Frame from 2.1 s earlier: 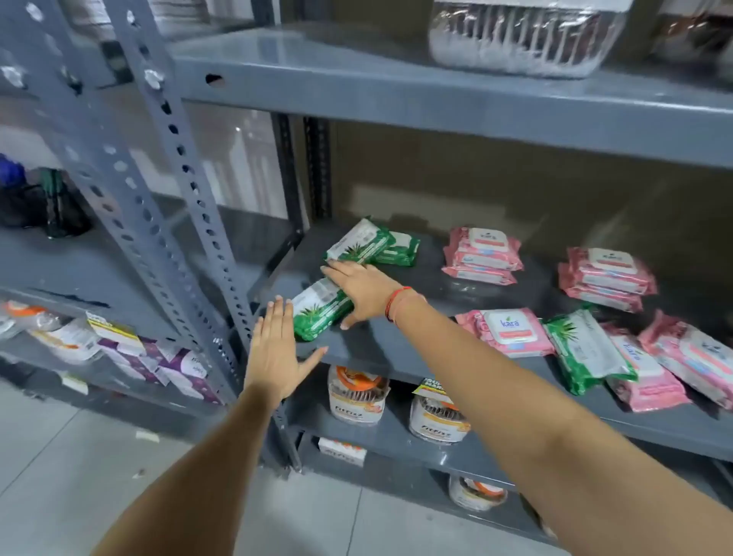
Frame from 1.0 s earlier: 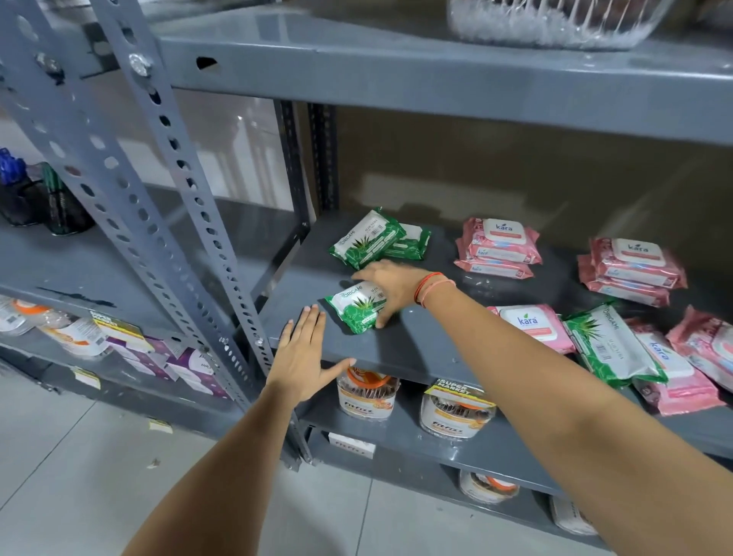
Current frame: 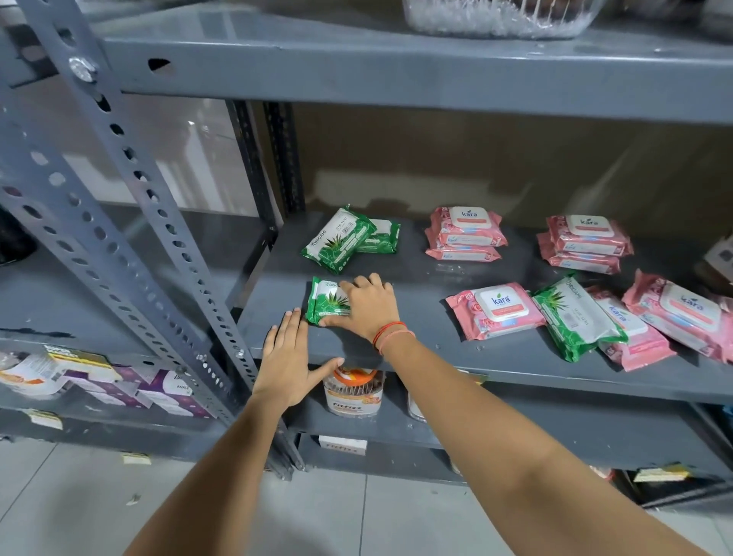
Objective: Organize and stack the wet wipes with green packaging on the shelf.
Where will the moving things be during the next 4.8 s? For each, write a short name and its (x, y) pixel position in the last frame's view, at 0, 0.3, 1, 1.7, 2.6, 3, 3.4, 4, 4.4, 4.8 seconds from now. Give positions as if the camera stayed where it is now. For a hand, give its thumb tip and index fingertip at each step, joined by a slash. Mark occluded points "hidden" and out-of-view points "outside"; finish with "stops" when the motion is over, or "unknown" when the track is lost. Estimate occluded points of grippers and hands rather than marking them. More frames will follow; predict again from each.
green wet wipes pack: (576, 315) (576, 315) (590, 320) (582, 307) (377, 273) (349, 280) (341, 279) (338, 286) stops
left hand: (341, 357)/(300, 315) (341, 358)/(300, 314) (416, 362)/(400, 320) (434, 358)/(433, 330) (380, 388)/(387, 353) (379, 385)/(382, 352) (321, 361)/(312, 330) (318, 360)/(314, 330) (319, 358)/(313, 336) (324, 357)/(314, 329)
right hand: (321, 319)/(343, 282) (337, 319)/(342, 287) (524, 319)/(553, 284) (551, 320)/(596, 298) (362, 293)/(397, 269) (338, 299)/(366, 267) (326, 298)/(362, 268) (335, 307)/(334, 260) (331, 318)/(342, 259) (343, 323)/(335, 261)

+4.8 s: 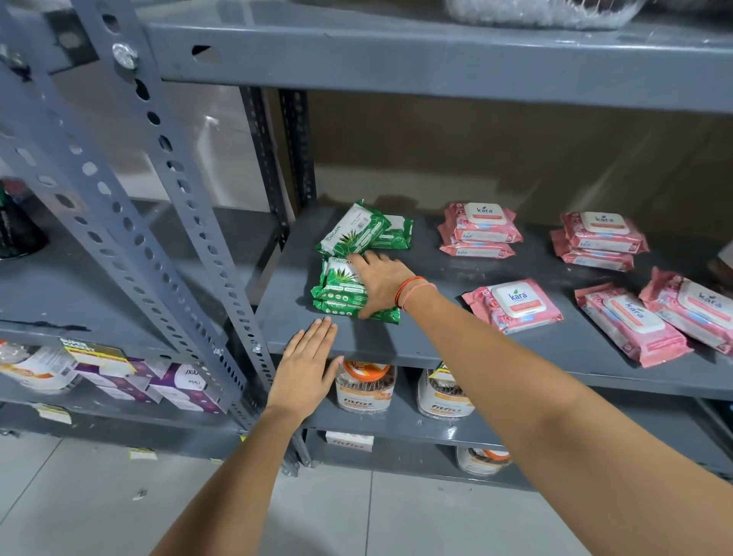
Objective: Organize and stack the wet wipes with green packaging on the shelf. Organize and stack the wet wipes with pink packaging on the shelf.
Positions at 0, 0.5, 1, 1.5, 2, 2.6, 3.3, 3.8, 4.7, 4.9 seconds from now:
pink Kara wet wipes pack: (513, 305) (513, 305) (506, 306) (485, 305) (491, 304) (493, 313) stops
pink Kara wet wipes pack: (632, 322) (632, 322) (632, 322) (632, 322) (632, 322) (625, 317) (584, 283) (511, 280) (497, 286) (496, 287)
left hand: (343, 352)/(331, 324) (389, 369)/(379, 333) (446, 362)/(439, 323) (447, 361)/(435, 325) (455, 358)/(438, 320) (460, 350)/(436, 326) (469, 366)/(438, 322) stops
right hand: (360, 318)/(351, 256) (439, 305)/(444, 237) (517, 325)/(491, 281) (486, 326)/(472, 276) (469, 318)/(486, 272) (605, 317)/(653, 311) (561, 287)/(606, 287) (487, 286)/(533, 272) (512, 310)/(489, 256) (504, 315)/(489, 256)

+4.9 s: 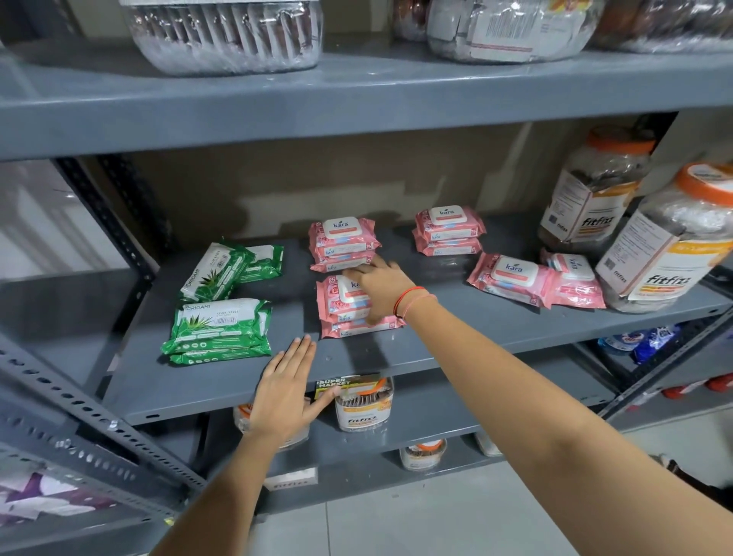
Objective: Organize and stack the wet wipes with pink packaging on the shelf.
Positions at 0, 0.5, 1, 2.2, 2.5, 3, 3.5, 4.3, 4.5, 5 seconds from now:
pink Kara wet wipes pack: (513, 280) (513, 280) (518, 274) (494, 291) (496, 291) stops
pink Kara wet wipes pack: (574, 280) (574, 280) (574, 280) (574, 280) (574, 280) (568, 274) (561, 272) (495, 266) (492, 266) (479, 274)
left hand: (339, 383)/(312, 345) (395, 372)/(381, 333) (447, 362)/(434, 324) (442, 360)/(435, 325) stops
right hand: (368, 320)/(345, 269) (424, 275)/(439, 237) (492, 297)/(512, 261) (491, 314)/(469, 275) (486, 312)/(472, 265) (535, 274)/(572, 264) (536, 279)/(577, 263) (479, 275)/(509, 248) (476, 278)/(502, 259) (496, 296)/(467, 255)

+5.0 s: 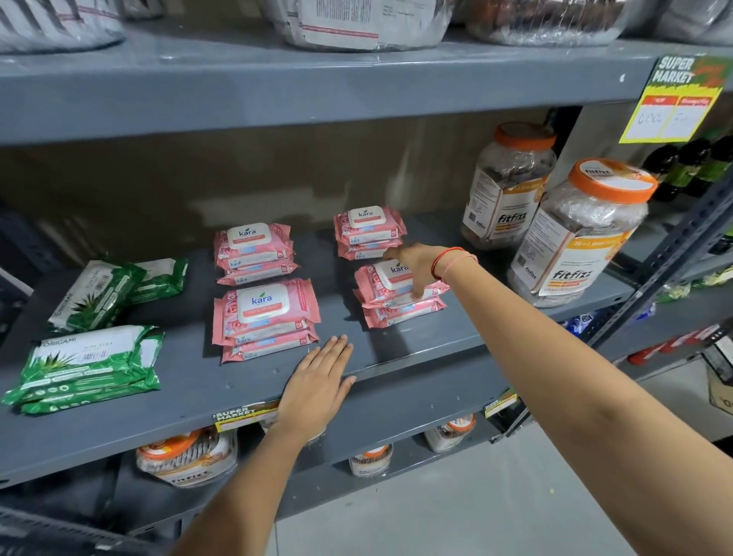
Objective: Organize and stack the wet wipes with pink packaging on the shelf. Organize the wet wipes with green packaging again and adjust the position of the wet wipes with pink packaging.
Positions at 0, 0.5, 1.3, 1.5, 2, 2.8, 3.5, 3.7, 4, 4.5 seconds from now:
pink Kara wet wipes pack: (269, 343) (269, 343) (269, 343) (269, 343) (269, 343) (271, 342) (228, 353) stops
pink Kara wet wipes pack: (266, 310) (266, 310) (266, 310) (266, 310) (266, 310) (264, 310) (240, 312) stops
pink Kara wet wipes pack: (397, 279) (395, 282) (401, 277) (403, 274) (402, 275) (414, 274) stops
left hand: (354, 375)/(348, 341) (356, 370)/(350, 336) (379, 348)/(368, 304) (394, 319)/(387, 270) (363, 311)/(357, 265) (263, 352)/(241, 298) (105, 404)/(54, 336) (94, 403)/(58, 344) (99, 399)/(63, 344) (103, 404)/(62, 347)
right hand: (413, 301)/(385, 259) (391, 328)/(376, 262) (399, 312)/(419, 252) (415, 310)/(423, 258) (397, 308)/(420, 250) (288, 345)/(280, 280) (122, 394)/(110, 312) (122, 398)/(114, 316) (127, 398)/(123, 317) (125, 398)/(118, 321)

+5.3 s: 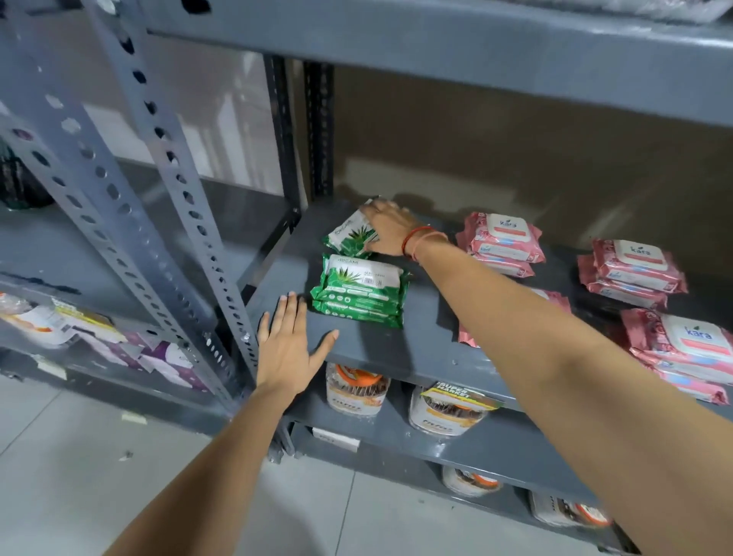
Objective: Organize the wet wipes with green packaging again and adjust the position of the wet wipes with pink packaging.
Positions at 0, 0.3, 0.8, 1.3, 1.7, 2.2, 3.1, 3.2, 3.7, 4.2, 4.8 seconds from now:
green wet wipes pack: (359, 230) (358, 233) (366, 226) (385, 218) (388, 216) stops
left hand: (334, 330)/(299, 299) (332, 325)/(299, 306) (330, 324)/(300, 309) (331, 325)/(300, 311) (331, 324)/(300, 313) (331, 322)/(302, 313) (335, 327)/(300, 310) (337, 330)/(300, 308) (339, 335)/(299, 303) (402, 351)/(378, 308) (444, 363)/(428, 348)
right hand: (367, 246)/(362, 202) (377, 244)/(342, 204) (384, 238)/(353, 204) (386, 238)/(384, 200) (366, 226)/(388, 204) (357, 236)/(370, 198) (318, 295)/(346, 256) (321, 303)/(350, 264) (319, 304)/(352, 268) (468, 322)/(512, 284) (472, 335)/(508, 302)

